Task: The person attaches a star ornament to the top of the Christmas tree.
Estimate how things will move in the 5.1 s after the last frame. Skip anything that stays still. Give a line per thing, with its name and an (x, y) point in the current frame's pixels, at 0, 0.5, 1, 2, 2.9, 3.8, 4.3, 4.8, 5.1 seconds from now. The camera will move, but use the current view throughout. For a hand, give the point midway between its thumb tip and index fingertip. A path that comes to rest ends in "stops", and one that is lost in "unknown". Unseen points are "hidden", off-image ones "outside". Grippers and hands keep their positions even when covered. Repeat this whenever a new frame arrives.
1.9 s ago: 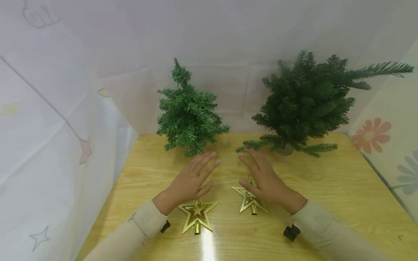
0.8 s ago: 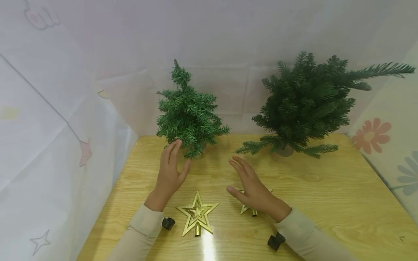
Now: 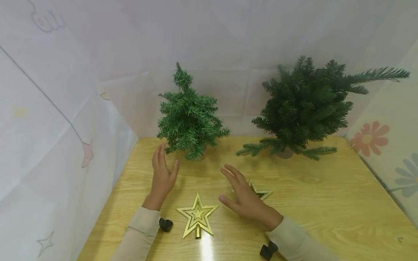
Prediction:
right hand: (215, 183) (212, 187) (210, 189) (208, 194) (208, 195) unknown

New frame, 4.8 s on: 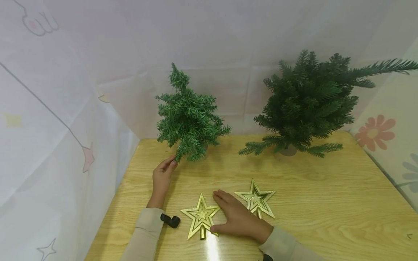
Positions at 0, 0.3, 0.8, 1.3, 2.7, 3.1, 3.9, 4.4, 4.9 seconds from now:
gold star tree topper: (202, 215) (202, 215) (203, 213) (204, 211) (203, 210) (203, 210) (204, 209) (205, 207) (206, 206)

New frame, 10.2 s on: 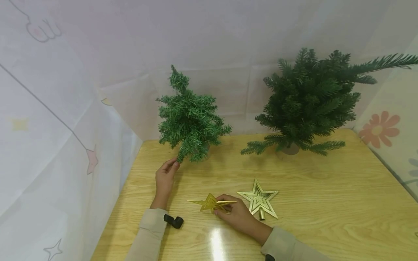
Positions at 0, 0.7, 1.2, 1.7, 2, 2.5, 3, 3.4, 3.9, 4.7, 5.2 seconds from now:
gold star tree topper: (211, 203) (212, 202) (212, 202) (212, 201) (212, 201) (213, 200) (213, 200) (214, 198) (214, 196) (215, 187) (215, 168)
right hand: (207, 208) (207, 209) (207, 209) (207, 209) (208, 209) (207, 208) (207, 208) (207, 208) (209, 209) (209, 196) (213, 183)

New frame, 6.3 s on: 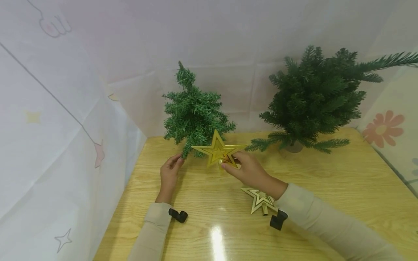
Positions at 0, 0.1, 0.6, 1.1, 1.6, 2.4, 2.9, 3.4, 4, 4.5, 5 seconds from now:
gold star tree topper: (218, 151) (218, 150) (217, 142) (213, 132) (211, 121) (213, 106) (209, 101) (206, 97) (208, 92) (206, 81) (204, 74)
right hand: (217, 165) (217, 164) (217, 157) (213, 146) (210, 135) (211, 118) (208, 113) (206, 110) (208, 105) (205, 93) (202, 86)

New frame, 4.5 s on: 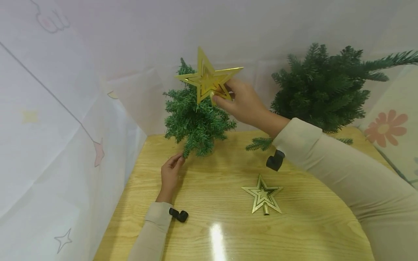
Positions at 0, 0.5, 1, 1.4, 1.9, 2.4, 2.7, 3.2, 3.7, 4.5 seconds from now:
gold star tree topper: (208, 79) (205, 72) (203, 63) (201, 60) (198, 57) (195, 53) (194, 45) (190, 39) (188, 32) (180, 28)
right hand: (207, 92) (204, 85) (202, 77) (201, 74) (196, 71) (193, 69) (191, 61) (186, 55) (185, 50) (178, 47)

